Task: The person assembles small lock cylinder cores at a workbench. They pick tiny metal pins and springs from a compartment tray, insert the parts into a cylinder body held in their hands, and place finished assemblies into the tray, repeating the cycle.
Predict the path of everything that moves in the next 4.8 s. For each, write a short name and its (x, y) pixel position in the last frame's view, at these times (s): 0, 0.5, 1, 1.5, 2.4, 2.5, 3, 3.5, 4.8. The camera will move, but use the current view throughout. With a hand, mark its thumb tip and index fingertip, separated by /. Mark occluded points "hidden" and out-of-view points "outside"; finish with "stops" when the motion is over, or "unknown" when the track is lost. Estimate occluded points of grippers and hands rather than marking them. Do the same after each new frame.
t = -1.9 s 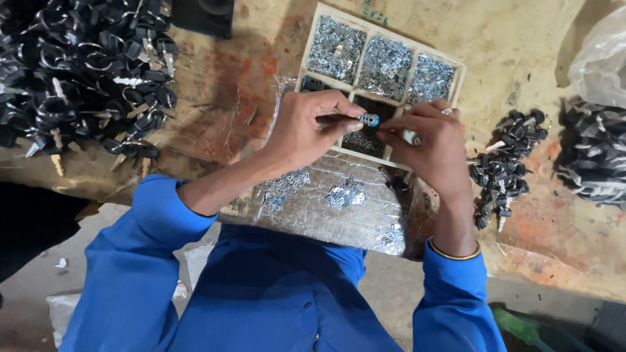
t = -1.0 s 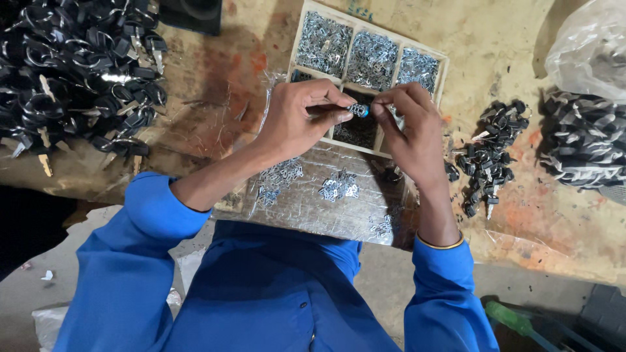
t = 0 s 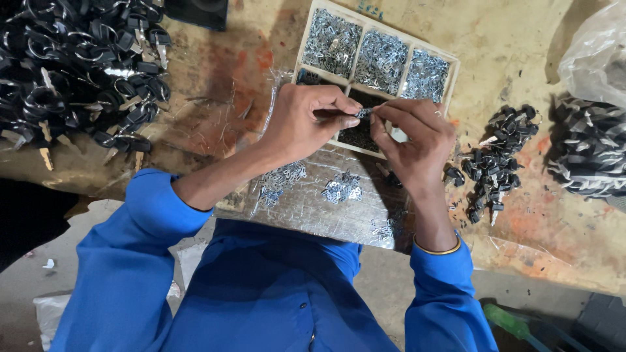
blue-capped metal lock cylinder: (363, 113) (363, 113) (362, 112) (363, 112) (363, 114) (365, 114) (342, 175) (307, 237) (307, 232)
left hand: (354, 119)/(356, 110) (353, 118)/(355, 109) (352, 118)/(354, 108) (352, 119)/(353, 109) (354, 119)/(355, 109) (355, 119)/(355, 108) (330, 180)/(328, 170) (301, 244)/(304, 230) (301, 240)/(302, 226)
right hand: (377, 118)/(380, 109) (379, 117)/(381, 108) (378, 116)/(380, 110) (377, 115)/(381, 109) (410, 157)/(413, 147) (402, 180)/(407, 170) (394, 208)/(401, 196) (341, 246)/(363, 218) (327, 235)/(328, 220)

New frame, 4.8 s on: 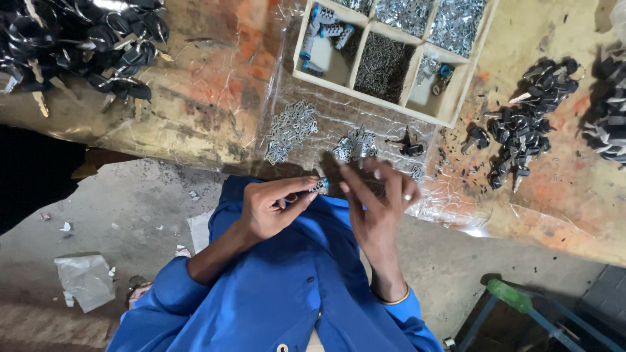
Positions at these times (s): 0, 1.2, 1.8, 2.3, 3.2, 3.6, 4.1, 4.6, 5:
blue-capped metal lock cylinder: (318, 186) (316, 185) (286, 179) (320, 185) (327, 191) (324, 184) (321, 186) (311, 183) (309, 183)
left hand: (311, 195)/(313, 180) (306, 197)/(307, 184) (280, 192)/(279, 179) (313, 197)/(313, 182) (318, 201)/(318, 191) (316, 197)/(316, 182) (314, 198)/(314, 184) (304, 195)/(304, 180) (303, 194)/(302, 178)
right hand: (339, 190)/(341, 172) (320, 197)/(329, 188) (309, 202)/(314, 186) (346, 194)/(348, 183) (359, 197)/(365, 185) (352, 215)/(352, 211) (327, 196)/(340, 188) (332, 199)/(340, 179) (330, 198)/(334, 192)

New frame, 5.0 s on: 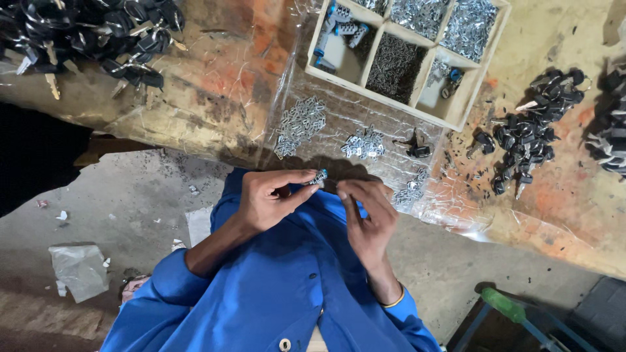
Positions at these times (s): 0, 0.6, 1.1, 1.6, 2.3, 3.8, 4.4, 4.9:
blue-capped metal lock cylinder: (318, 178) (317, 178) (313, 175) (286, 164) (299, 167) (345, 193) (345, 183) (343, 181)
black-headed key: (418, 150) (418, 150) (418, 150) (418, 150) (418, 150) (428, 156) (455, 189) (386, 183)
left hand: (312, 188)/(312, 173) (311, 189)/(309, 175) (303, 189)/(305, 175) (281, 175)/(277, 162) (293, 178)/(290, 164) (340, 196)/(345, 182) (341, 187)/(346, 176) (339, 184)/(345, 171)
right hand: (339, 194)/(343, 187) (323, 189)/(326, 183) (316, 191)/(319, 180) (319, 163)/(328, 135) (315, 197)/(324, 178) (424, 161)/(444, 147) (468, 207)/(472, 199) (379, 190)/(388, 174)

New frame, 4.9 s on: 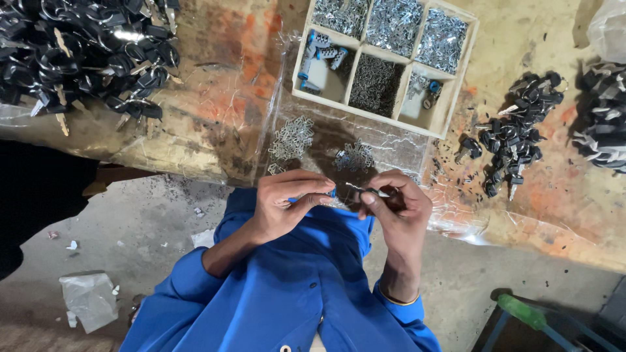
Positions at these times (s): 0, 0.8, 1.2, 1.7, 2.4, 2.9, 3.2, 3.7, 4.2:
blue-capped metal lock cylinder: (329, 194) (327, 195) (323, 206) (322, 218) (307, 225) hidden hidden hidden hidden
black-headed key: (376, 193) (347, 199) (337, 208) (332, 221) (315, 228) hidden hidden hidden hidden
left hand: (326, 196)/(329, 183) (319, 197)/(324, 182) (318, 202)/(304, 192) (314, 214)/(288, 209) (305, 213)/(301, 204) (328, 184)/(337, 168) (327, 181)/(337, 165) (318, 161)/(328, 151) (324, 202)/(323, 192)
right hand: (365, 199)/(372, 184) (343, 202)/(349, 193) (345, 219)/(342, 210) (344, 236)/(337, 225) (314, 228)/(318, 226) (325, 182)/(335, 179) (325, 181)/(336, 178) (325, 178)/(339, 174) (329, 218)/(330, 212)

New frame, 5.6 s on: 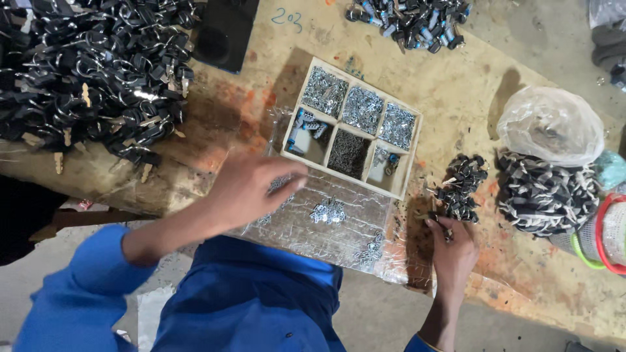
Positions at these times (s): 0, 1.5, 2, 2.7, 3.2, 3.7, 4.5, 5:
black-headed key: (439, 225) (374, 204) stops
left hand: (300, 185)/(301, 178) (345, 145)/(351, 133) (344, 139)/(350, 126) (347, 139)/(350, 126) (346, 144)/(346, 130) (345, 144)/(345, 131) (342, 144)/(342, 132) (339, 146)/(342, 133)
right hand: (432, 222)/(442, 221) (371, 181)/(377, 175) (359, 142)/(362, 137) (366, 135)/(366, 129) (360, 135)/(360, 132) (355, 135)/(356, 131) (352, 140)/(351, 132) (349, 140)/(349, 131)

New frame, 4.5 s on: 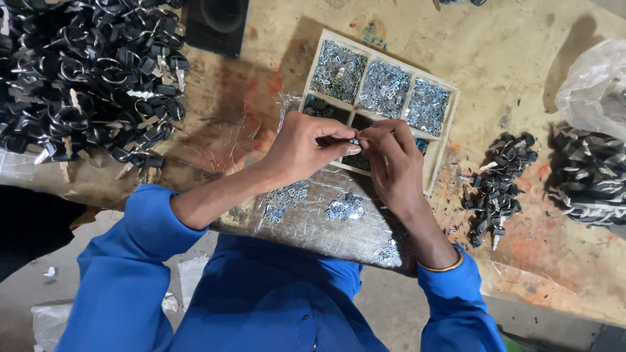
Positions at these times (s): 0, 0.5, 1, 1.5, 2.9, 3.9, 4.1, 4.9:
right hand: (366, 142)/(364, 134) (363, 144)/(362, 134) (377, 134)/(380, 132) (370, 140)/(369, 134) (374, 138)/(376, 127) (365, 144)/(366, 137) (366, 146)/(369, 138) (374, 143)/(381, 140)

